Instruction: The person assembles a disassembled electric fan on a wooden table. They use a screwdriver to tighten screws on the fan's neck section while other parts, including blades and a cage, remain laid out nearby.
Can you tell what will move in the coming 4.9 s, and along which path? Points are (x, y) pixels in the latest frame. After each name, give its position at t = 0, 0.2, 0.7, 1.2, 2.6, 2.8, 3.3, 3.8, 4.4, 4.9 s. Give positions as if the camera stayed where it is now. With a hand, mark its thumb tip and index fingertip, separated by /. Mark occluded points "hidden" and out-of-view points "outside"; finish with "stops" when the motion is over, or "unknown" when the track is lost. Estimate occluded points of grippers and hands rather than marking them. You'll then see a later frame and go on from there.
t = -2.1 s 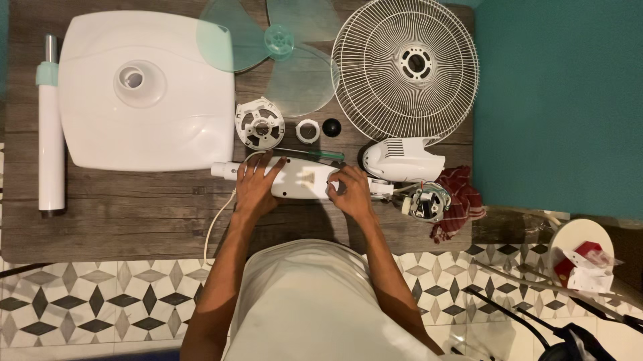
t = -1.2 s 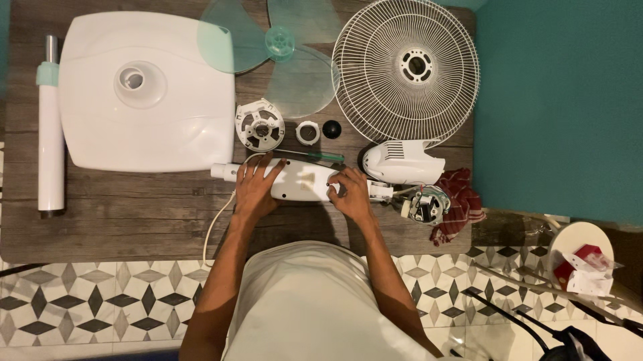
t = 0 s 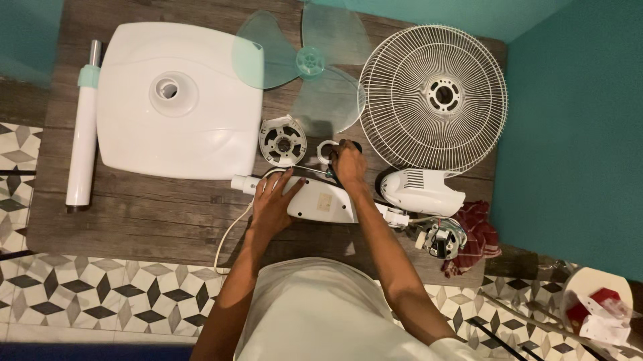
right hand: (333, 154)/(333, 146) (334, 154)/(332, 147) (333, 154)/(332, 151) (328, 173)/(328, 169) (303, 212)/(301, 205) (301, 212)/(298, 205) (299, 213)/(296, 206) (300, 212)/(298, 204) (349, 169)/(351, 163) (351, 179)/(358, 173)

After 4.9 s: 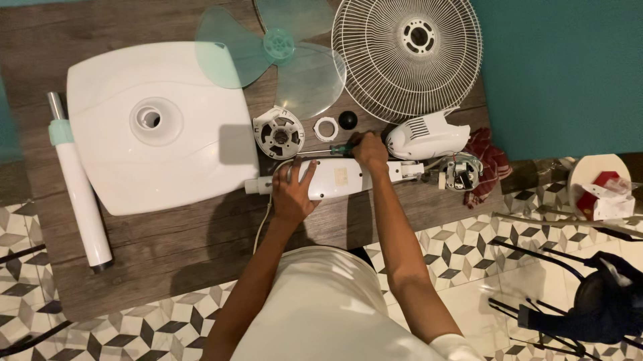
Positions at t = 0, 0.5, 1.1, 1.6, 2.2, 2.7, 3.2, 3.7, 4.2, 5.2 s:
green-handled screwdriver: (335, 149) (334, 143) (362, 135) (350, 160) (346, 162) (340, 165) (335, 166) (329, 161) (323, 158) (328, 159)
right hand: (355, 151)/(359, 143) (350, 150)/(356, 140) (379, 140)/(386, 132) (361, 154)/(368, 149) (356, 157)/(360, 150) (344, 162)/(351, 152) (331, 163)/(339, 156) (314, 148)/(337, 147) (324, 162)/(317, 149) (313, 153)/(335, 160)

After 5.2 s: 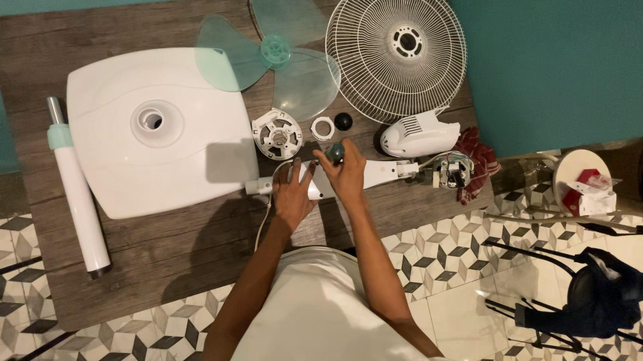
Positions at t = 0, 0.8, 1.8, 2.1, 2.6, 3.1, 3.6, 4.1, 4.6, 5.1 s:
green-handled screwdriver: (333, 153) (329, 144) (330, 146) (327, 142) (336, 143) (334, 146) (329, 145) (329, 141) (337, 141) (326, 138)
right hand: (315, 151)/(337, 157) (312, 137)/(321, 145) (316, 141)/(314, 135) (308, 139)/(307, 141) (321, 127)/(322, 139) (323, 135)/(330, 134) (324, 151)/(323, 133) (318, 144)/(306, 127) (324, 130)/(322, 136) (321, 152)/(319, 125)

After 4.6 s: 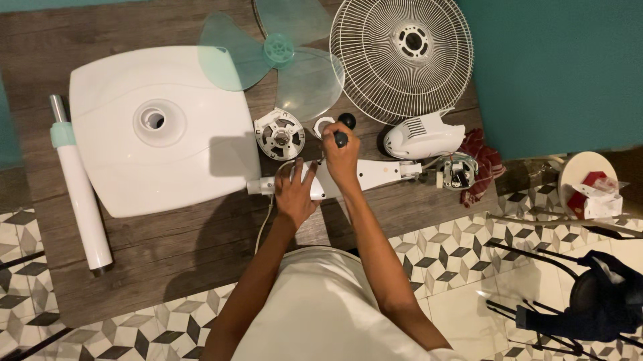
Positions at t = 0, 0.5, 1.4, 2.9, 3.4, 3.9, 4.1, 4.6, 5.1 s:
right hand: (326, 129)/(323, 136) (322, 151)/(321, 124) (314, 142)/(340, 143) (322, 150)/(338, 140) (315, 151)/(339, 132) (327, 152)/(336, 136) (321, 146)/(348, 140) (318, 143)/(344, 130) (334, 153)/(338, 133)

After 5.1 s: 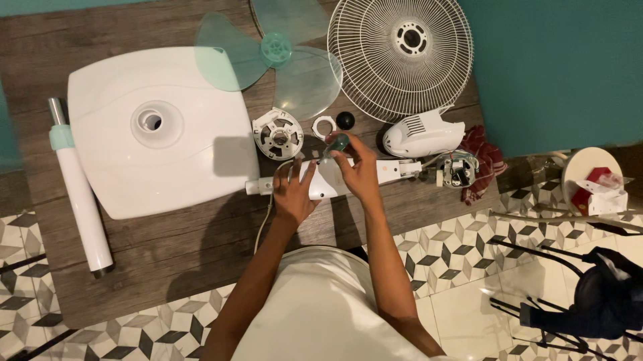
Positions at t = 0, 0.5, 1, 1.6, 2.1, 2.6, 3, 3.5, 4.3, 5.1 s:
right hand: (330, 152)/(333, 132) (318, 142)/(344, 145) (316, 149)/(331, 127) (324, 148)/(332, 138) (317, 136)/(337, 141) (322, 148)/(321, 123) (322, 145)/(336, 132) (321, 136)/(344, 134) (333, 147)/(335, 126) (324, 140)/(345, 133)

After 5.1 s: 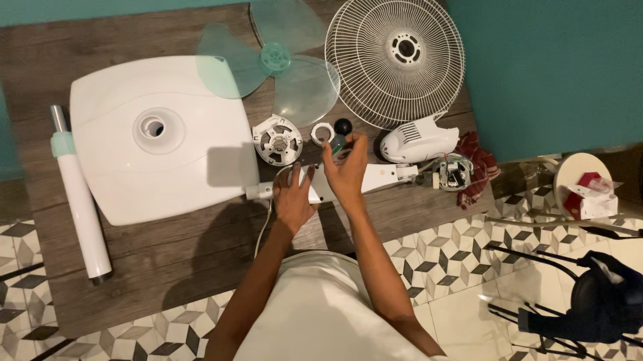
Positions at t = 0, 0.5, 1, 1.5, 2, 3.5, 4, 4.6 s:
green-handled screwdriver: (336, 146) (335, 151) (337, 151) (335, 155) (332, 157) stops
right hand: (325, 143)/(346, 137) (329, 155)/(333, 137) (323, 144)/(346, 150) (325, 157)/(328, 132) (327, 164)/(328, 145) (329, 161)/(345, 151) (328, 157)/(349, 145) (326, 166)/(334, 149)

